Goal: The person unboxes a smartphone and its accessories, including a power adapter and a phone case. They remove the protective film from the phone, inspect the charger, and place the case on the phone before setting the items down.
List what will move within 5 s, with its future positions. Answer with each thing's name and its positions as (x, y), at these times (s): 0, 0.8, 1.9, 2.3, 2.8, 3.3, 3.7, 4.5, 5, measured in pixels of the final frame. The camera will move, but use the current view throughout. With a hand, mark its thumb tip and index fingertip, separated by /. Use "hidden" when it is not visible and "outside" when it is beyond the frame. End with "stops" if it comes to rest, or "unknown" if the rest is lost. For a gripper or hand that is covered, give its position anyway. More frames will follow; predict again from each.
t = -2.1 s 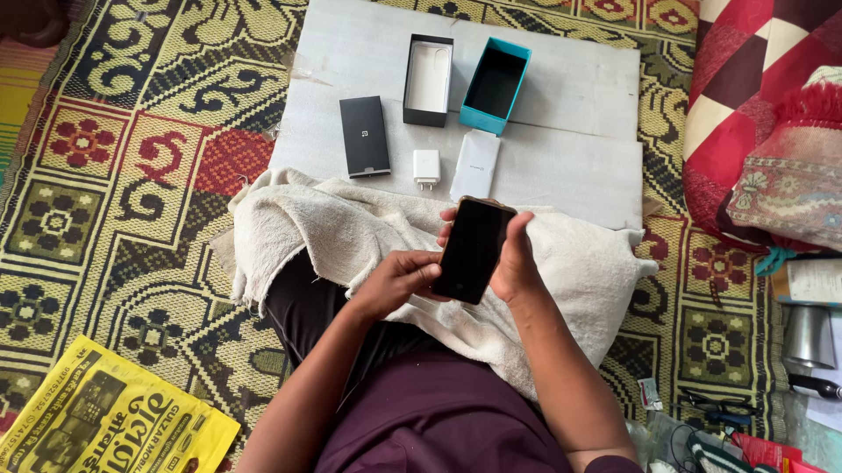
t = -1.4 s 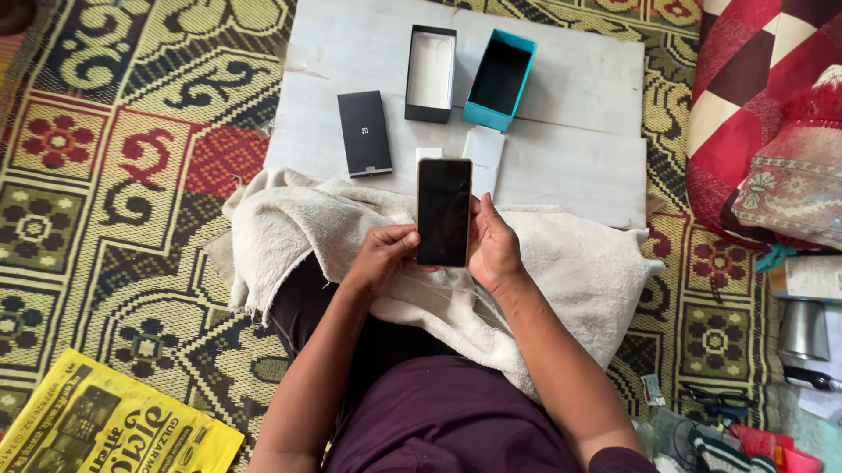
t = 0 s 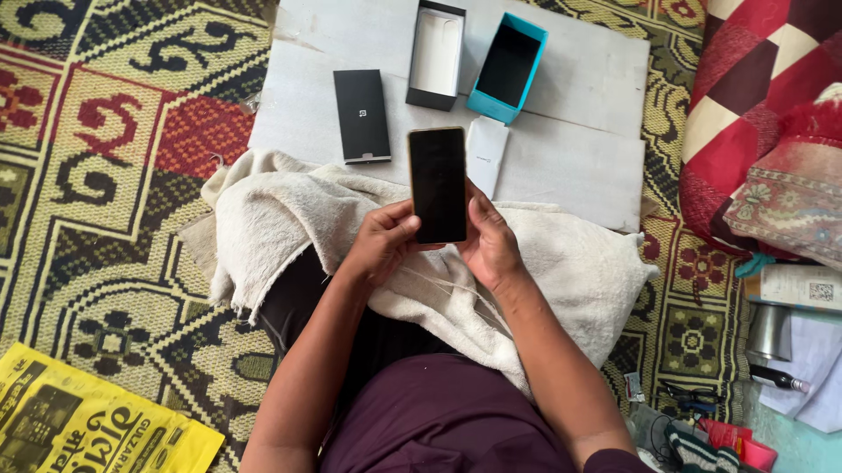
smartphone with green patterned back: (438, 185) (426, 177) (416, 169) (422, 172) (424, 174) (421, 174) (426, 175) (453, 193) (453, 188)
white protective phone sleeve: (485, 158) (481, 159) (507, 179) (498, 175) (504, 170) (474, 173) (471, 162) stops
left hand: (418, 217)/(433, 200) (407, 212)/(424, 194) (402, 204)/(414, 183) (404, 206)/(419, 189) (408, 209)/(422, 189) (405, 208)/(419, 191) (408, 208)/(425, 191) (417, 213)/(436, 207) (414, 208)/(431, 207)
right hand: (477, 202)/(458, 179) (460, 184)/(489, 183) (516, 222)/(510, 218) (517, 206)/(513, 198) (520, 198)/(523, 184) (492, 187)/(499, 184) (496, 178)/(511, 178) (499, 178)/(441, 157) (492, 182)/(453, 154)

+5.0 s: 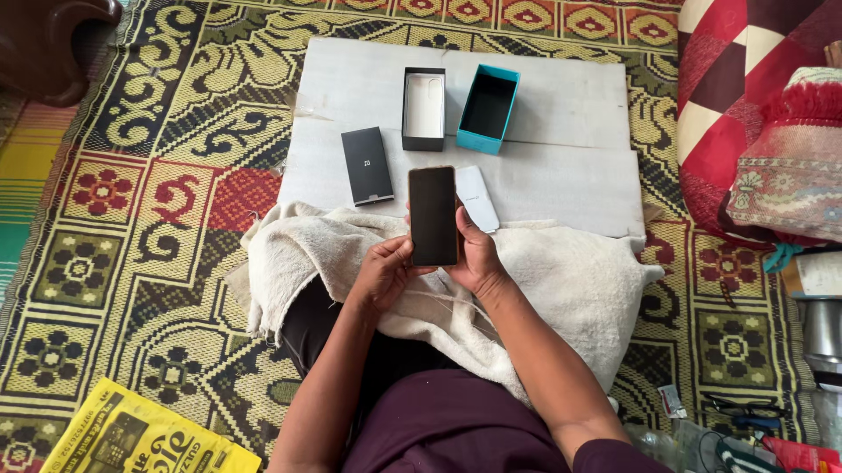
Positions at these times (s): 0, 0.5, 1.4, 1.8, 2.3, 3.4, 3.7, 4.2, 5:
smartphone with green patterned back: (433, 217) (427, 215) (429, 205) (432, 199) (528, 187) (499, 194) stops
white power adapter: (419, 187) (419, 187) (419, 187) (419, 187) (419, 187) (419, 187) (419, 187) (424, 187) (446, 233)
left hand: (409, 240)/(426, 238) (408, 239)/(422, 230) (353, 246)/(336, 229) (361, 242)/(344, 228) (364, 236)/(353, 223) (360, 238)/(351, 222) (354, 240)/(332, 222) (368, 239)/(351, 224) (461, 264)/(433, 211)
right hand: (464, 206)/(432, 189) (457, 225)/(441, 222) (443, 219)/(433, 220) (450, 210)/(443, 214) (548, 198)/(551, 215) (468, 200)/(473, 173) (430, 216)/(425, 166) (424, 210)/(442, 184) (471, 233)/(444, 240)

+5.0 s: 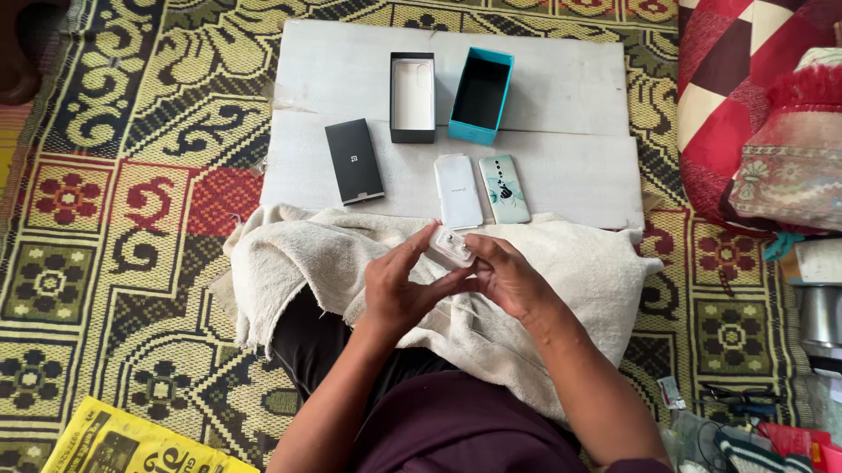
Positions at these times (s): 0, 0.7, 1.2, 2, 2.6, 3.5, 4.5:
white power adapter: (453, 246) (471, 251) (475, 248) (476, 257) (475, 259) (477, 259) (463, 248)
left hand: (467, 272)/(436, 217) (456, 263)/(446, 237) (457, 260)/(453, 233) (453, 247)/(457, 245) (446, 244)/(455, 241) (455, 244)/(456, 243) (443, 241)/(461, 237)
right hand: (477, 237)/(446, 241) (497, 245)/(473, 231) (498, 233)/(479, 218) (498, 249)/(483, 220) (498, 249)/(484, 220) (496, 251)/(482, 222) (504, 241)/(482, 229)

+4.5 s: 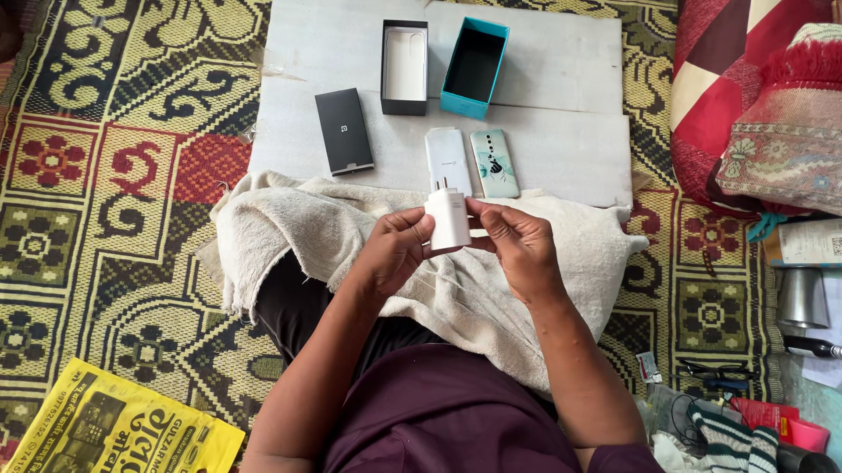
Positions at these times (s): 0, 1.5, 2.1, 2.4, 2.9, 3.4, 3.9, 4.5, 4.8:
white power adapter: (447, 218) (440, 242) (449, 219) (451, 224) (448, 224) (448, 223) (444, 226) (445, 216) (448, 208)
left hand: (430, 214)/(449, 211) (434, 217)/(460, 235) (433, 218)/(450, 192) (436, 217)/(454, 194) (435, 212)/(454, 193) (435, 208)/(456, 190) (431, 201)/(454, 192) (432, 197)/(452, 186) (430, 195)/(450, 184)
right hand: (489, 212)/(468, 201) (446, 263)/(451, 230) (437, 249)/(471, 228) (433, 253)/(467, 235) (423, 258)/(465, 241) (426, 256)/(466, 242) (419, 261)/(459, 244) (419, 254)/(458, 234) (429, 245)/(462, 227)

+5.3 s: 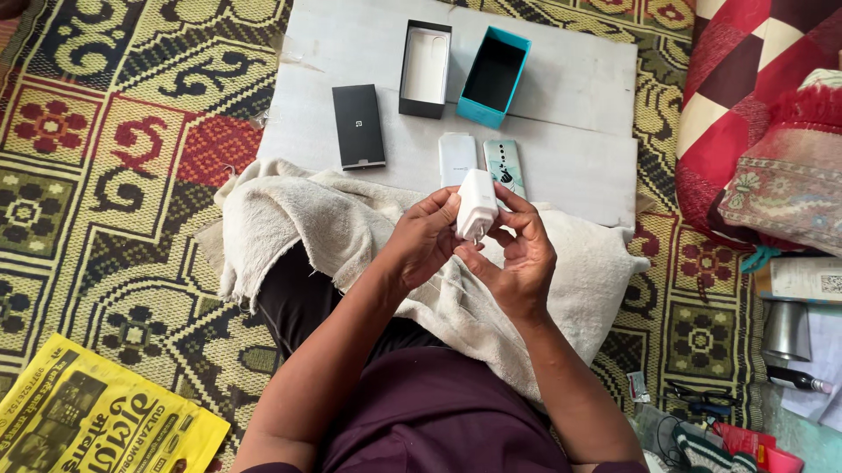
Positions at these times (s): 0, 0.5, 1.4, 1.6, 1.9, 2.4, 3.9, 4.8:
white power adapter: (476, 205) (482, 207) (491, 212) (487, 227) (474, 245) (478, 236) stops
left hand: (456, 193)/(478, 189) (457, 202)/(480, 203) (481, 232)/(496, 215) (485, 246)/(487, 222) (468, 248)/(458, 208) (469, 243)/(464, 211) stops
right hand: (461, 250)/(492, 219) (467, 239)/(491, 207) (477, 226)/(495, 194) (480, 240)/(489, 210) (473, 252)/(475, 223) (484, 248)/(479, 213) (479, 245)/(482, 203) (478, 244)/(481, 199)

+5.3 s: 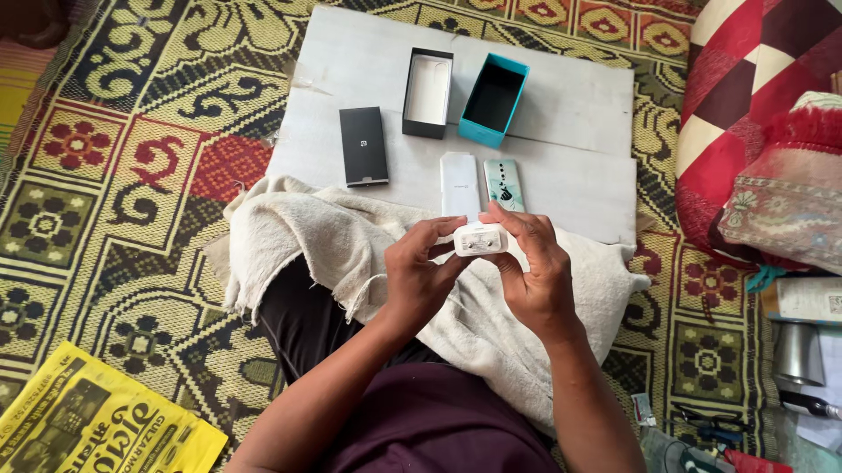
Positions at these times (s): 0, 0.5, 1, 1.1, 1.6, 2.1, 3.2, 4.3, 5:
right hand: (486, 248)/(491, 203) (484, 249)/(487, 221) (482, 249)/(482, 223) (482, 250)/(482, 224) (476, 254)/(480, 229) (481, 250)/(480, 224) (479, 246)/(481, 220) (490, 244)/(484, 221) (486, 243)/(488, 215)

